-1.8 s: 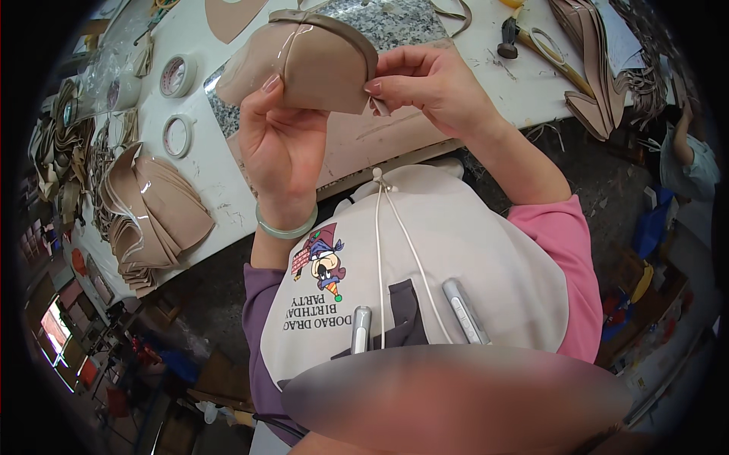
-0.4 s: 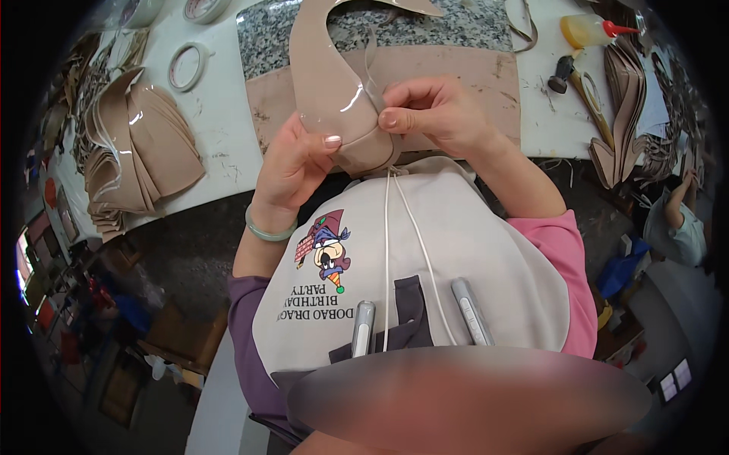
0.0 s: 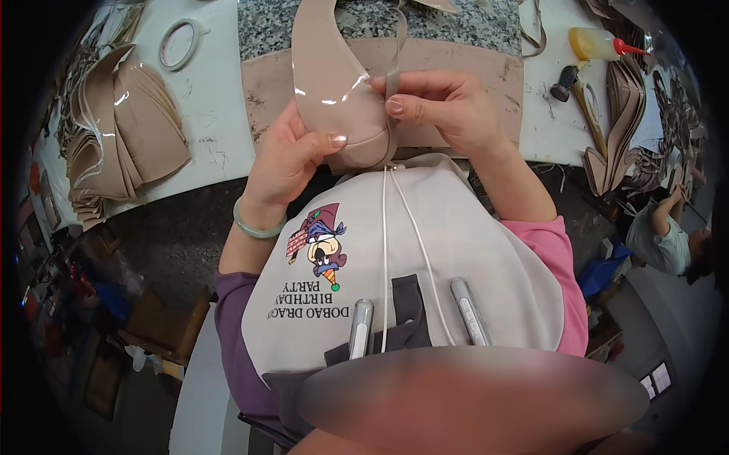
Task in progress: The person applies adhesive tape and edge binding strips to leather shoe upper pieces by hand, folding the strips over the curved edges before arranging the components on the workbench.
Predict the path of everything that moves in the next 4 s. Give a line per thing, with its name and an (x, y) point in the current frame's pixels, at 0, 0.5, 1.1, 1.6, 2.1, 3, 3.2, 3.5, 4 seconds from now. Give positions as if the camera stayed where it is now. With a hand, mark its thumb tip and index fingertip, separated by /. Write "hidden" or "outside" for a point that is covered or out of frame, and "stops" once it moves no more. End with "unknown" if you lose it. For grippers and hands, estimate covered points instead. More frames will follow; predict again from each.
glossy beige shoe upper with heel seam: (336, 91) (338, 89) (339, 79) (343, 80) (347, 84) (345, 81) (347, 86) (359, 12) outside
taupe edge binding strip: (393, 82) (397, 76) (401, 85) (403, 80) (399, 66) (397, 54) (406, 57) (433, 27) outside
left hand: (335, 135)/(342, 92) (347, 144)/(345, 89) (355, 124)/(351, 89) (370, 125)/(359, 91) (375, 145)/(368, 94) (382, 161)/(374, 104) (340, 105)/(342, 54) (365, 71)/outside (373, 86)/outside
right hand: (394, 105)/(377, 83) (396, 96)/(377, 82) (400, 104)/(384, 93) (395, 102)/(380, 88) (396, 91)/(377, 73) (392, 79)/(371, 56) (396, 82)/(374, 60) (424, 44)/(410, 9) (439, 22)/outside

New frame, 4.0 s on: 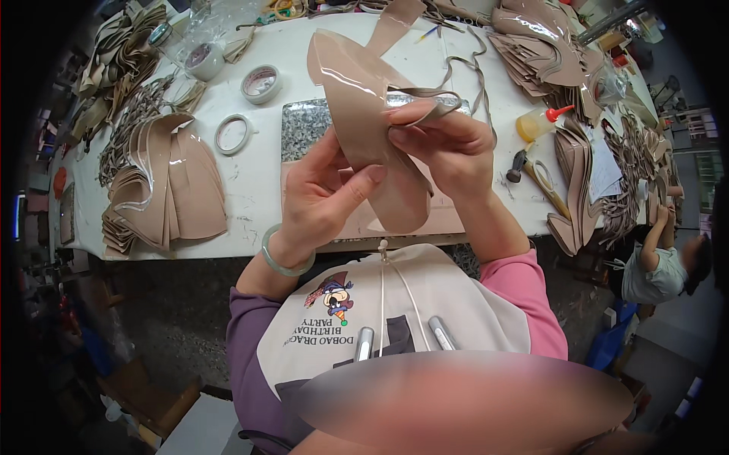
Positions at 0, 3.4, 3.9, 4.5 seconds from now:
glossy beige shoe upper with heel seam: (360, 108) (370, 91) (363, 89) (295, 188)
taupe edge binding strip: (410, 121) (388, 140) (396, 120) (332, 189)
left hand: (373, 169)/(361, 110) (373, 127)/(368, 106) (372, 127)/(372, 113) (285, 144)/(317, 119)
right hand: (400, 136)/(392, 114) (409, 144)/(402, 132) (410, 117)/(415, 106) (355, 171)/(350, 168)

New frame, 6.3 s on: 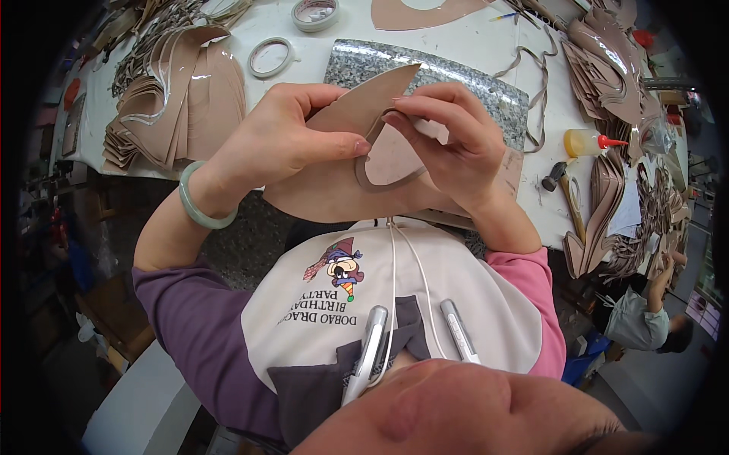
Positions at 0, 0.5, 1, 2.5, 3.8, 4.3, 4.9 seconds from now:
glossy beige shoe upper with heel seam: (325, 180) (330, 185) (330, 181) (348, 184) (499, 119) (541, 31) outside
taupe edge binding strip: (362, 159) (368, 163) (367, 163) (385, 169) hidden hidden hidden
left hand: (366, 144)/(369, 119) (387, 139)/(380, 132) (385, 139)/(380, 129) (405, 136)/(408, 131) (317, 12)/outside (217, 58)/(217, 53) (385, 23)/(382, 1)
right hand: (403, 119)/(398, 103) (408, 119)/(412, 93) (425, 104)/(431, 83) (434, 110)/(445, 88) outside outside outside

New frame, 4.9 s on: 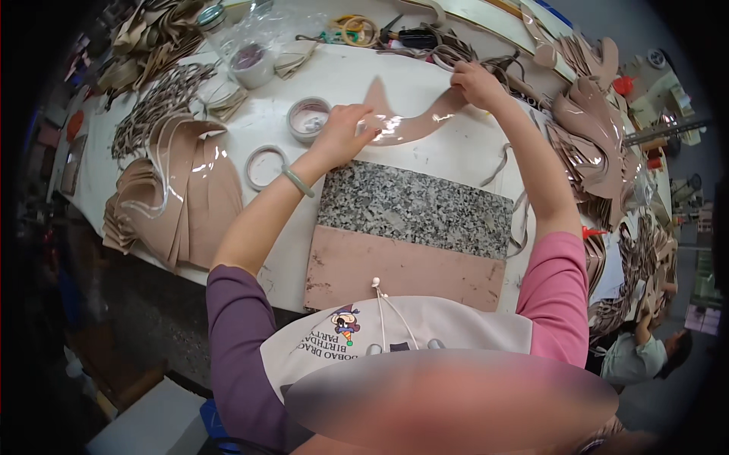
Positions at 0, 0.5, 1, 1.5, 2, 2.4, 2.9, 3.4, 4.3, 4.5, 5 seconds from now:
flat curved glossy beige shoe upper: (412, 127) (430, 144) (428, 140) (419, 147) stops
tangled bunch of taupe binding strips: (450, 50) (458, 52) (451, 53) (496, 40) (428, 29) (382, 80) (429, 120) stops
taupe binding strip with a joint: hidden hidden hidden hidden hidden hidden hidden (461, 91) (403, 201) (379, 213) (411, 221)
wavy taupe binding strip: (501, 165) (501, 165) (501, 165) (501, 165) (501, 165) (501, 165) (501, 165) (501, 165) (526, 145) (544, 175) (527, 214)
left hand: (378, 132)/(376, 105) (427, 156)/(434, 118) (409, 142)/(414, 117) (415, 112)/(412, 85) (361, 40)/(358, 27) (301, 81)/(299, 80) (297, 74)/(291, 61) (436, 63)/(431, 55) (358, 247)/(361, 233) (348, 240)/(352, 229) (401, 233)/(401, 223)
right hand: (457, 88)/(453, 84) (463, 76)/(470, 68) (466, 73)/(464, 52) (503, 18)/(503, 17) outside (424, 46)/(420, 45) (413, 48)/(407, 46) (483, 38)/(482, 41) (520, 148)/(519, 136) (556, 154)/(554, 142) (401, 279)/(394, 266)

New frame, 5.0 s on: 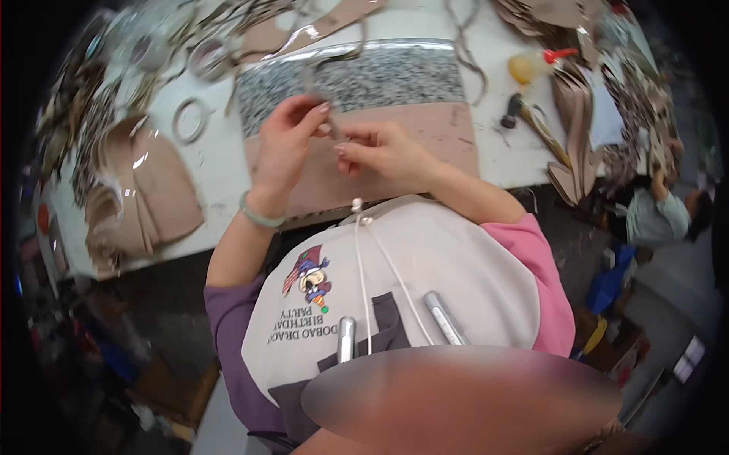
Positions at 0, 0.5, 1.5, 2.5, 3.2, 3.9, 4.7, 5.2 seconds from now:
taupe binding strip with a joint: (319, 91) (312, 90) (337, 134) stops
wavy taupe binding strip: (458, 40) (459, 42) (442, 89) (535, 35) (422, 57) (451, 53) (407, 75) (403, 90)
left hand: (321, 111)/(320, 103) (327, 131)/(318, 116) (421, 81)/(432, 74) (544, 0)/(543, 6) (404, 41)/(409, 46) (415, 84)/(444, 83) (396, 63)/(399, 70) (389, 83)/(382, 68)
right hand: (341, 157)/(334, 149) (466, 62)/(467, 56) (446, 88)/(420, 91) (539, 27)/(525, 8) (443, 97)/(438, 80) (449, 56)/(435, 57) (429, 117)/(413, 111) (429, 129)/(422, 116)

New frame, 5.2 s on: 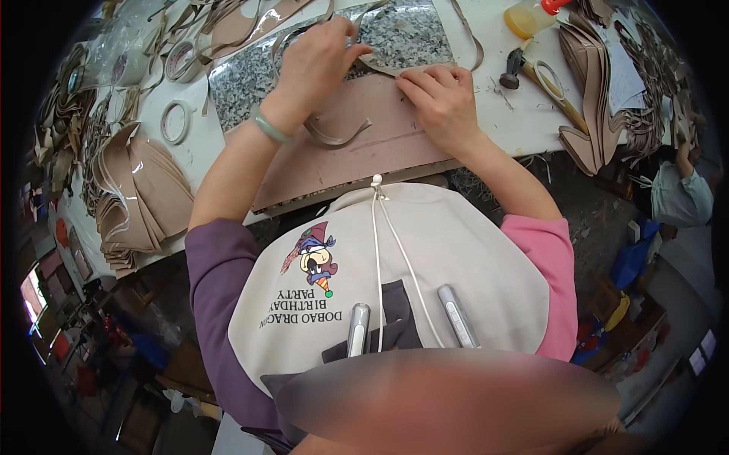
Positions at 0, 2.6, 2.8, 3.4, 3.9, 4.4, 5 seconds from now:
wavy taupe binding strip: (367, 57) (362, 23) (370, 22) (372, 12) outside outside outside
left hand: (364, 50)/(354, 36) (291, 79)/(298, 67) (314, 85)/(322, 73) (310, 102)/(317, 87) (275, 122)/(276, 108) (182, 108)/(180, 96) (222, 22)/(220, 17)
right hand: (414, 96)/(404, 82) (399, 38)/(405, 34) (404, 43)/(412, 40) (416, 41)/(414, 29) (440, 21)/(439, 15) (441, 6)/(444, 5) (454, 13)/(458, 14)

